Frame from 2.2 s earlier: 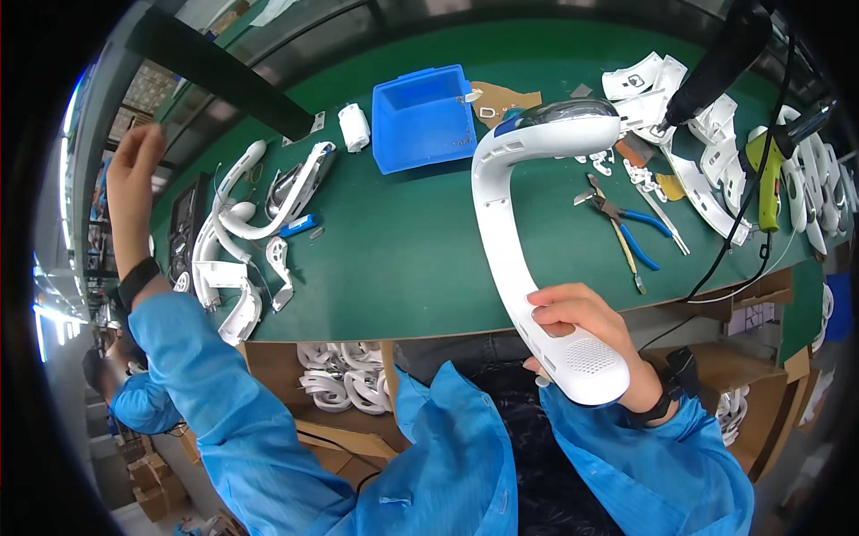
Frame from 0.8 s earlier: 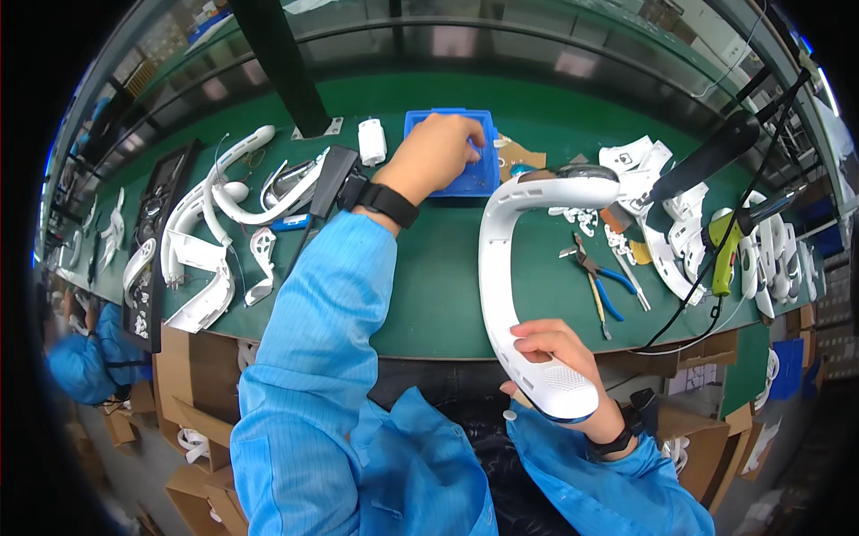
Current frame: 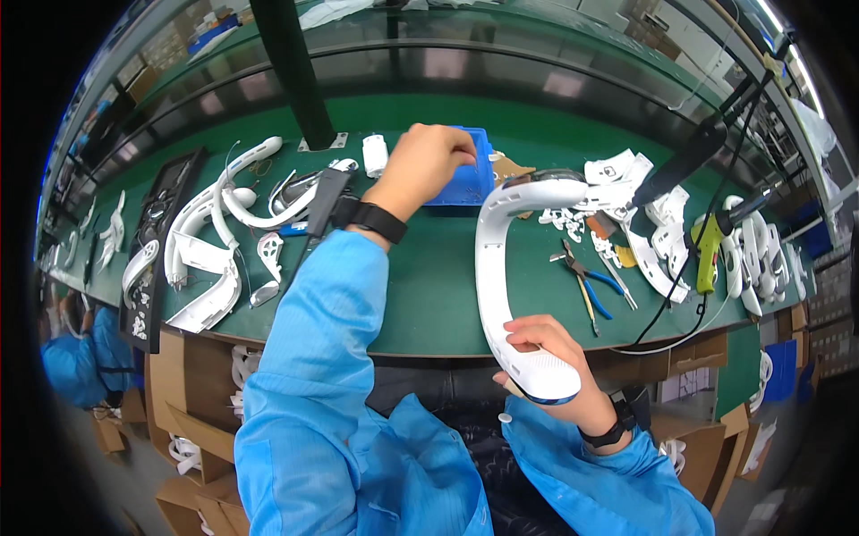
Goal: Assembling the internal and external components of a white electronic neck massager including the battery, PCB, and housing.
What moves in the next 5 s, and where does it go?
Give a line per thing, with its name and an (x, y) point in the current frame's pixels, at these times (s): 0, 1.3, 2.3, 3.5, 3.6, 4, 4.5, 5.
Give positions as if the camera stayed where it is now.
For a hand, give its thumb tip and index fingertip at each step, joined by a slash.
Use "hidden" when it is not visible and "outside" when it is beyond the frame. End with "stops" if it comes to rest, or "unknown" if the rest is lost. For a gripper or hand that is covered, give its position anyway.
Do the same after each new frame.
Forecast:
white neck massager: (491, 261) (503, 310) (496, 309) (491, 301) (494, 301) (497, 303) (492, 294) (492, 276)
black electric screwdriver: (682, 163) (682, 163) (690, 174) (608, 254) (611, 256) (618, 247) (589, 279) (588, 274)
left hand: (470, 157)/(469, 151) (518, 296)/(520, 297) (525, 308)/(522, 303) (531, 313)/(526, 298) (531, 311)/(528, 297) (525, 289)/(537, 279) (524, 285)/(538, 268) (495, 232)/(501, 221)
right hand: (501, 380)/(514, 341) (521, 408)/(519, 349) (740, 170)/(674, 130) (710, 288)/(601, 182) (711, 294)/(603, 180) (705, 286)/(611, 163) (660, 308)/(590, 236) (648, 302)/(566, 238)

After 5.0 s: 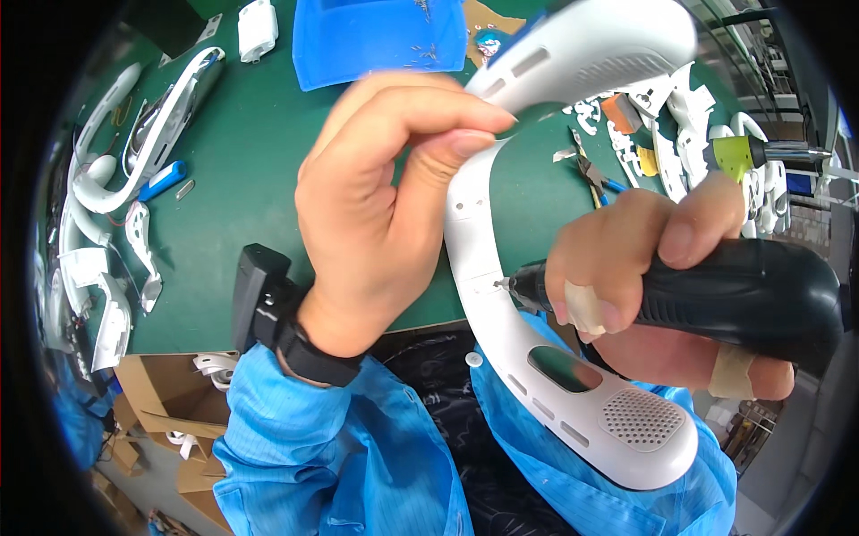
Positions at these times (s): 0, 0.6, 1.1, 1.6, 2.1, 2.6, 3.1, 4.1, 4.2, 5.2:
white neck massager: (471, 228) (463, 230) (464, 241) (463, 246) (464, 249) (468, 248) (466, 251) (466, 229) (465, 230) (459, 241)
black electric screwdriver: (698, 292) (689, 321) (654, 347) (635, 368) (650, 372) (801, 282) (787, 308) (659, 399) (655, 395) (568, 409)
left hand: (473, 133)/(484, 111) (462, 182)/(484, 177) (469, 184)/(488, 176) (483, 191)/(499, 177) (496, 209)/(496, 182) (496, 219)/(493, 189) (502, 225)/(483, 194) (456, 168)/(506, 155) (456, 168)/(506, 155) (465, 161)/(496, 147)
right hand: (781, 411)/(685, 211) (752, 440)/(671, 281) (723, 473)/(648, 316) (676, 509)/(633, 340) (714, 494)/(675, 333) unknown

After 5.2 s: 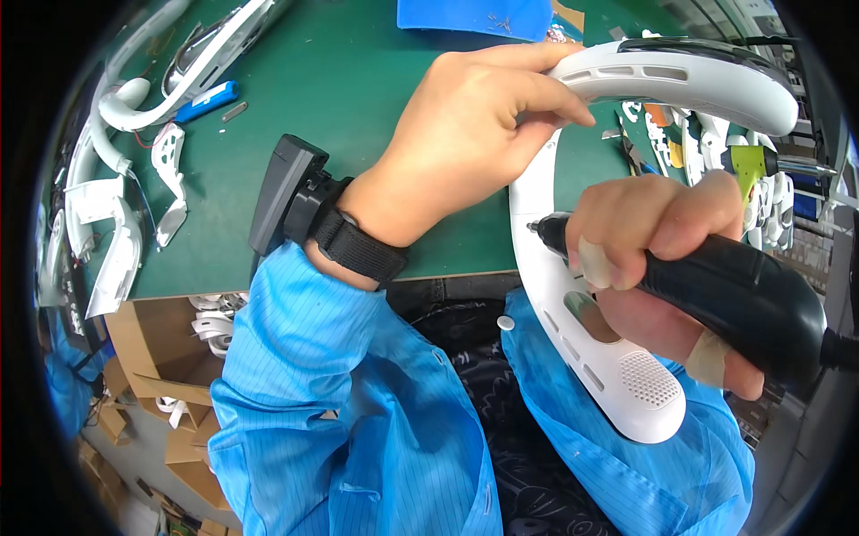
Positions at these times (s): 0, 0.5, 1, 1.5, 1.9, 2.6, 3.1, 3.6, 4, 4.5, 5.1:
white neck massager: (532, 190) (611, 221) (562, 208) (565, 350) (731, 126) (820, 191) (788, 163) stops
black electric screwdriver: (698, 281) (819, 271) (814, 203) (841, 163) stops
white neck massager with lit display: hidden hidden (756, 188) (756, 188) (756, 188) (756, 188) (756, 188) (756, 188) (753, 173) (742, 171) (779, 214)
white charging cable: hidden hidden hidden (695, 241) (695, 241) (695, 241) (695, 241) (695, 241) (695, 241) (690, 247) (689, 266)
left hand: (550, 118)/(580, 110) (594, 129)/(577, 30) (547, 115)/outside unknown
right hand: (752, 416)/(686, 229) (829, 269)/(771, 167) (822, 201)/(790, 142) (606, 393)/(564, 310) (709, 385)/(726, 284) (797, 206)/(792, 210) (772, 177)/(766, 186) (762, 184)/(766, 198) (734, 198)/(744, 207) (737, 214)/(736, 219) (745, 239)/(738, 237)

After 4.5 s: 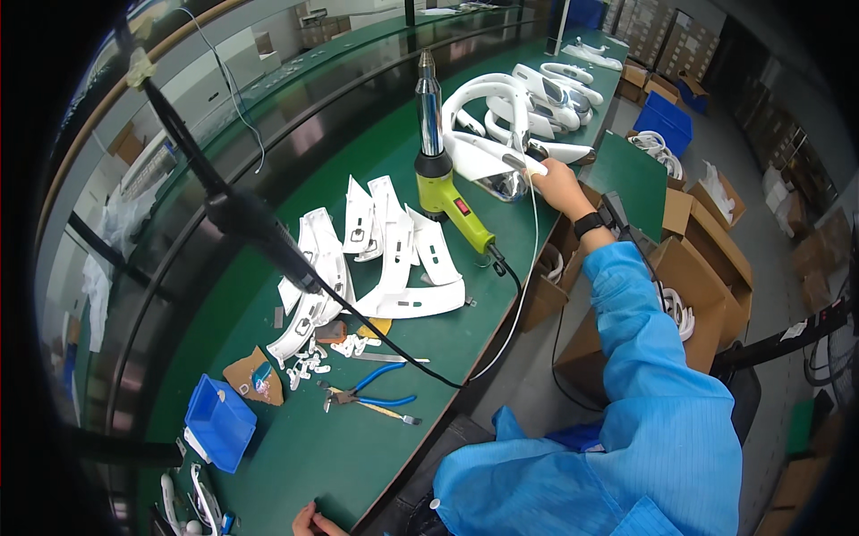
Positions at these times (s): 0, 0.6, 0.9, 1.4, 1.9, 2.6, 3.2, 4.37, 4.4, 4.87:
white neck massager with lit display: (476, 157) (526, 129) (527, 229) outside outside (212, 429) (500, 176) (484, 139) stops
white charging cable: (533, 268) (537, 300) (519, 394) outside outside outside (535, 320) (536, 257) stops
left hand: (314, 515)/(312, 511) (316, 514)/(313, 510) outside/(316, 511) (250, 499)/(235, 470) (248, 505)/(230, 480) outside/(237, 520) (303, 517)/(293, 505) (309, 516)/(302, 510) (309, 517)/(303, 511) (325, 518)/(319, 513)
right hand: (531, 172)/(543, 168) (551, 186)/(551, 189) (601, 207)/(613, 199) outside outside (377, 483)/(365, 422) (559, 178)/(549, 186) (531, 124)/(535, 112) (520, 118)/(523, 109) (479, 102)/(484, 94)

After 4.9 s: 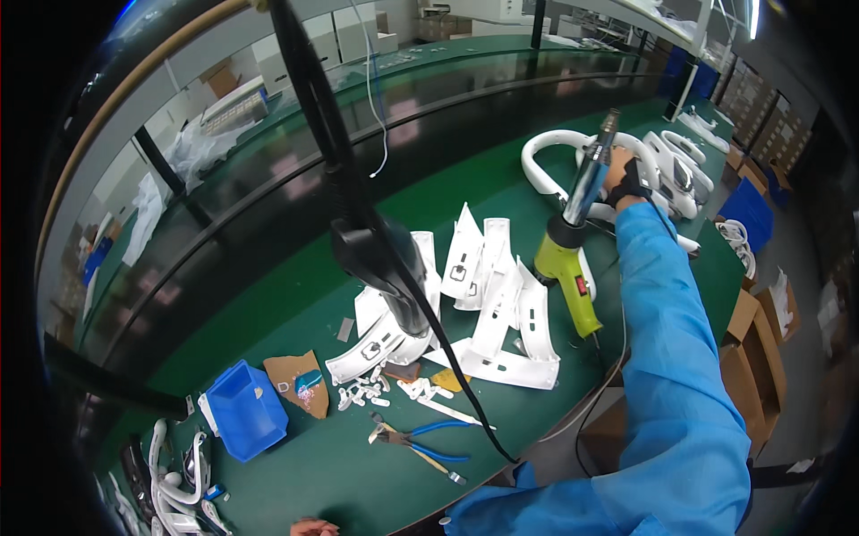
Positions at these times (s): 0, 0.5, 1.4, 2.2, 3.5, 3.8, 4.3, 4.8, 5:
white neck massager: (550, 138) (550, 138) (550, 138) (550, 138) (550, 138) (599, 134) (597, 138) (594, 145) (592, 144)
white neck massager: (631, 142) (609, 138) (611, 145) (639, 136) (646, 142) stops
right hand: (598, 157)/(604, 150) (604, 170)/(617, 160) (582, 156)/(590, 151) (672, 174)/(694, 174) (641, 169)/(654, 158) (578, 174)/(579, 167) (566, 173)/(571, 176) (573, 190)/(572, 186) (559, 190)/(569, 178)

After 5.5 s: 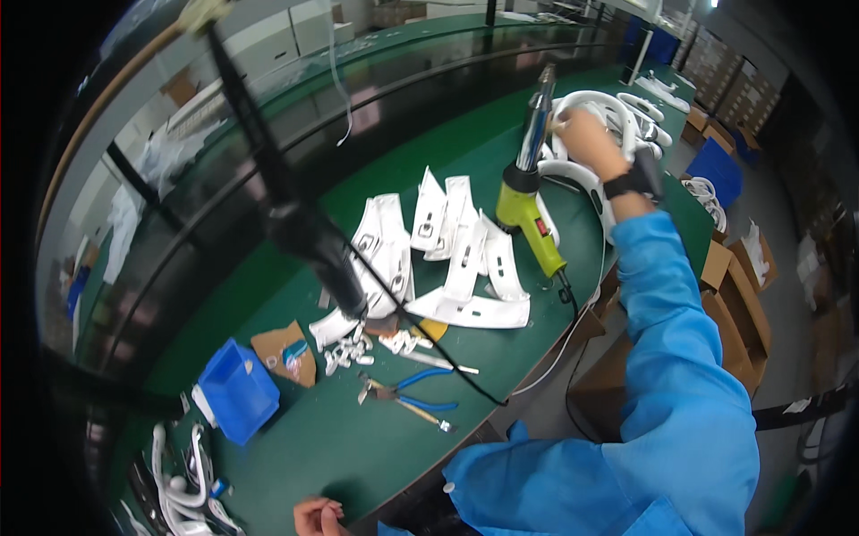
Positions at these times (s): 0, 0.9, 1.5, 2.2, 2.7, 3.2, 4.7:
left hand: (328, 509)/(324, 503) outside outside outside outside outside outside
right hand: (556, 125)/(562, 123) outside (277, 509)/(278, 504) (279, 515)/(278, 510) (281, 517)/(281, 512) (282, 514)/(282, 510) (282, 522)/(282, 519)

